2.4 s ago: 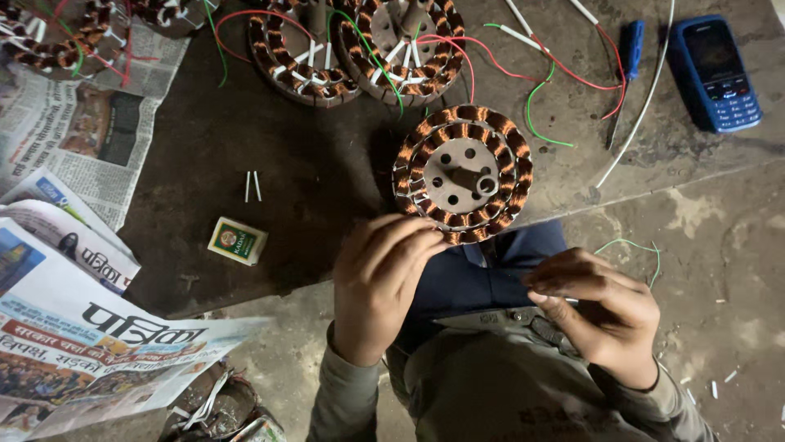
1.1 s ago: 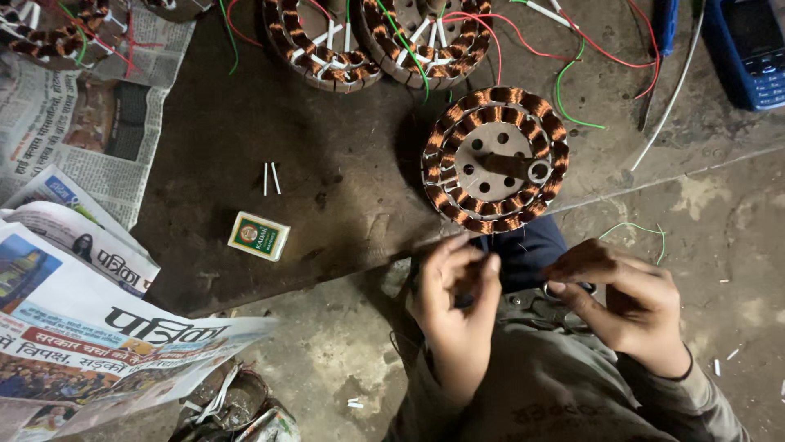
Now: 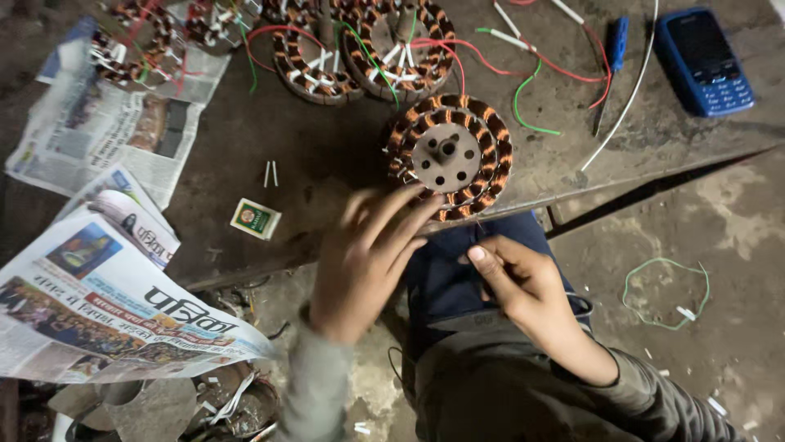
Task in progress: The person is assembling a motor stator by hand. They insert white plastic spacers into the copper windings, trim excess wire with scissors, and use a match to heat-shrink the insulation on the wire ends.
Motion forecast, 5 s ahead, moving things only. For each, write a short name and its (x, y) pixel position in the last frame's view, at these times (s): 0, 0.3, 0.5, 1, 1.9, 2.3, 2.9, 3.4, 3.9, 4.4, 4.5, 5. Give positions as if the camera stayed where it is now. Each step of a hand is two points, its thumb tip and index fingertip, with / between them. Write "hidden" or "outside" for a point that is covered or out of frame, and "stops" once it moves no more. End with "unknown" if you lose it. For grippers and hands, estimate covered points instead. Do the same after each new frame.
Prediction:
copper-wound motor stator: (449, 157) (440, 164) (443, 165) (423, 158) (444, 162) stops
left hand: (418, 243)/(428, 204) (448, 230)/(458, 198) (463, 231)/(468, 202) (457, 250)/(464, 232) (504, 205)/(503, 195) (501, 204)/(503, 193) (503, 203)/(501, 193) (508, 203)/(505, 192) (514, 204)/(511, 195) stops
right hand: (476, 257)/(467, 267) (481, 278)/(481, 283) (482, 300)/(487, 296) (528, 236)/(550, 221) (587, 200)/(579, 199) (540, 233)/(557, 217) (549, 212)/(557, 208) (523, 216)/(531, 196) (526, 218)/(535, 199) (527, 208)/(545, 199) (521, 228)/(528, 212) (529, 229)/(540, 216)

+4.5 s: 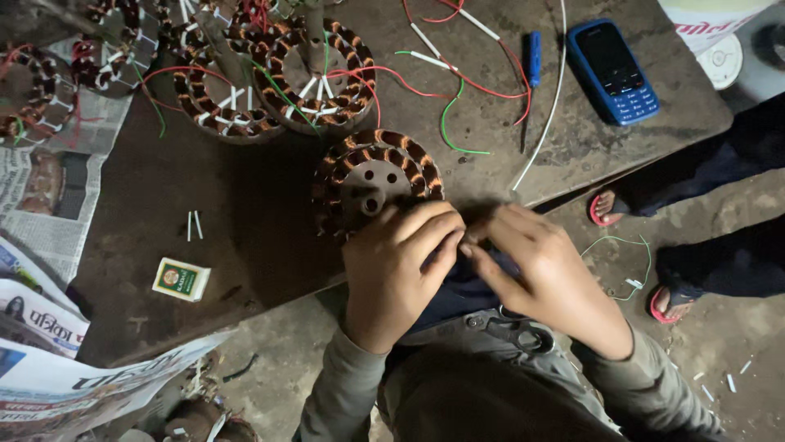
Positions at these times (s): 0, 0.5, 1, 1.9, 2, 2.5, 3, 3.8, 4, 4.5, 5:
right hand: (471, 252)/(477, 234) (480, 250)/(489, 236) (485, 241)/(488, 225) (544, 311)/(560, 286) (532, 300)/(550, 275) (514, 268)/(534, 249) (481, 247)/(486, 232) (483, 232)/(500, 226) (480, 251)/(483, 237) (485, 251)/(486, 236) (479, 251)/(479, 231)

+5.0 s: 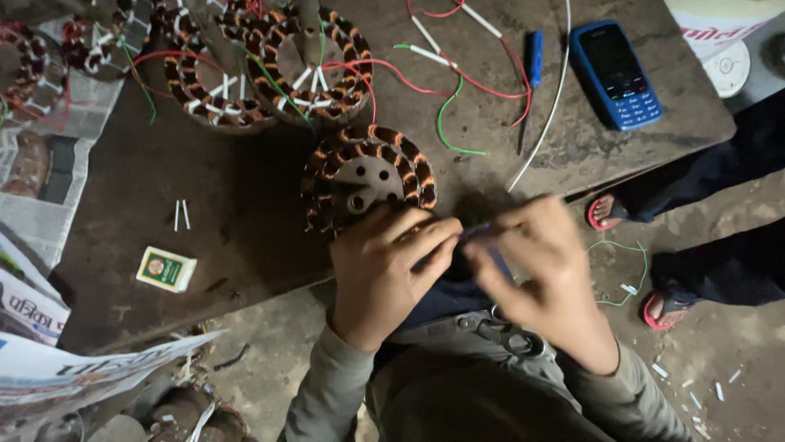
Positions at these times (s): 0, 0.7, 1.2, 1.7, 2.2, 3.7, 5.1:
metal scissors: (467, 322) (467, 322) (467, 322) (467, 322) (467, 322) (498, 322) (502, 309)
right hand: (475, 255)/(476, 235) (470, 273)/(469, 250) (480, 255)/(493, 226) (478, 244)/(488, 222) (479, 253)/(483, 235) (550, 356)/(536, 326) (506, 369)/(514, 339)

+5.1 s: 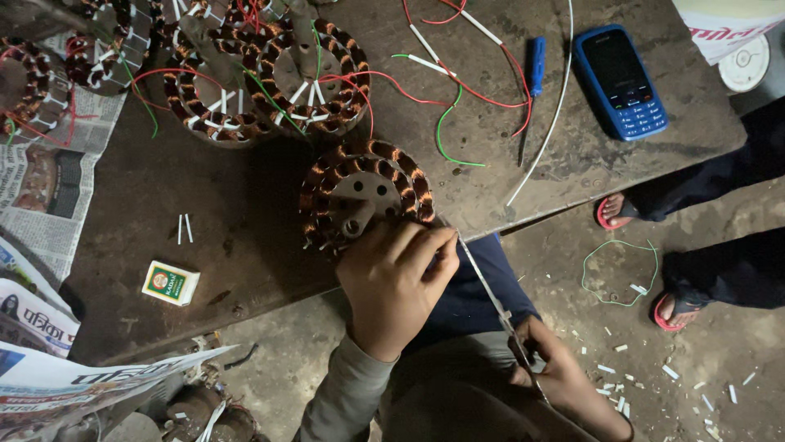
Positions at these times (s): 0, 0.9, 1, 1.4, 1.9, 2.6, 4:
copper-wound motor stator: (367, 200) (367, 204) (367, 202) (370, 199) (364, 205) (346, 204) (354, 204)
metal scissors: (504, 317) (494, 312) (491, 311) (509, 353) (478, 346) hidden (467, 354)
short white insulation sleeve: (189, 228) (189, 228) (189, 228) (189, 228) (189, 228) (189, 228) (560, 207)
left hand: (452, 238)/(446, 237) (456, 242)/(450, 239) (453, 241)/(449, 239) (453, 254)/(446, 239) (450, 258)/(441, 249) (183, 304)/(173, 292) (415, 234)/(396, 213)
right hand: (506, 378)/(515, 348) (489, 343)/(502, 344) (492, 344)/(500, 346) (558, 383)/(558, 365) (534, 354)/(493, 325) (528, 365)/(510, 346) (556, 240)/(557, 228)

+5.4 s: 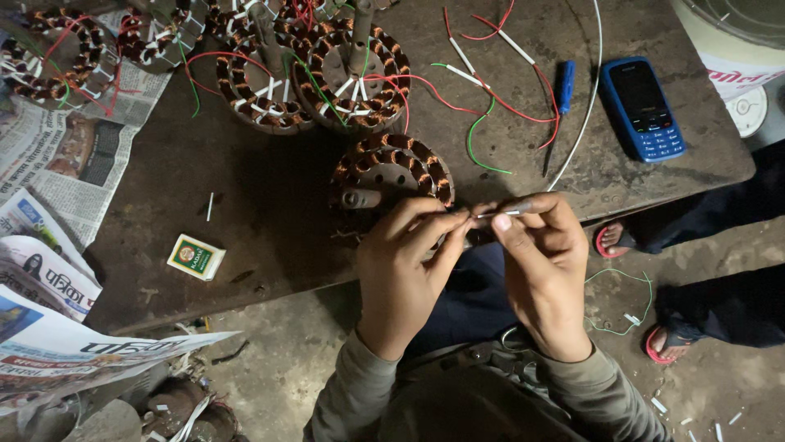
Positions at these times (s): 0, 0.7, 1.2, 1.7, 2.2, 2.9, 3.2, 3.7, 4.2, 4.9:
short white insulation sleeve: (500, 214) (487, 222) (496, 215) (496, 220) (491, 217) (492, 173) (490, 162) stops
left hand: (465, 225)/(461, 211) (455, 233)/(450, 222) (447, 237)/(442, 227) (453, 241)/(449, 227) (454, 236)/(448, 227) (461, 232)/(450, 216) (459, 230)/(454, 219) (466, 232)/(460, 218) stops
right hand: (507, 222)/(516, 207) (488, 230)/(492, 220) (501, 220)/(506, 213) (502, 226)/(510, 219) (492, 226)/(504, 218) (498, 180)/(513, 167) (486, 229)/(492, 206) (477, 221)/(486, 222) (482, 232)/(492, 217) (481, 231)/(491, 218)

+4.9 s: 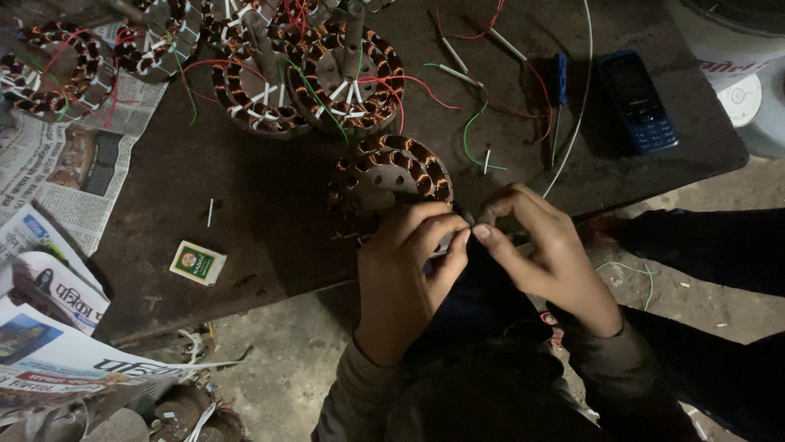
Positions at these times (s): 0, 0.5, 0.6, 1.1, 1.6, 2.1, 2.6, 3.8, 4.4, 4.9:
short white insulation sleeve: (486, 161) (488, 167) (486, 170) (498, 208) (485, 238) (517, 221) (511, 229) (491, 233) (465, 235) (468, 240)
left hand: (469, 235)/(460, 221) (469, 237)/(460, 226) (468, 239)/(460, 226) (465, 237)/(459, 227) (472, 240)/(464, 229) (472, 241)/(465, 227) (474, 241)/(467, 227) (459, 243)/(454, 225) (455, 242)/(449, 226) (451, 245)/(446, 229)
right hand: (480, 232)/(490, 219) (502, 179)/(504, 154) (498, 179)/(497, 150) (510, 227)/(510, 199) (497, 252)/(495, 219) (515, 228)/(524, 210) (507, 237)/(522, 217) (483, 238)/(490, 230) (470, 240)/(484, 229) (472, 250)/(477, 231)

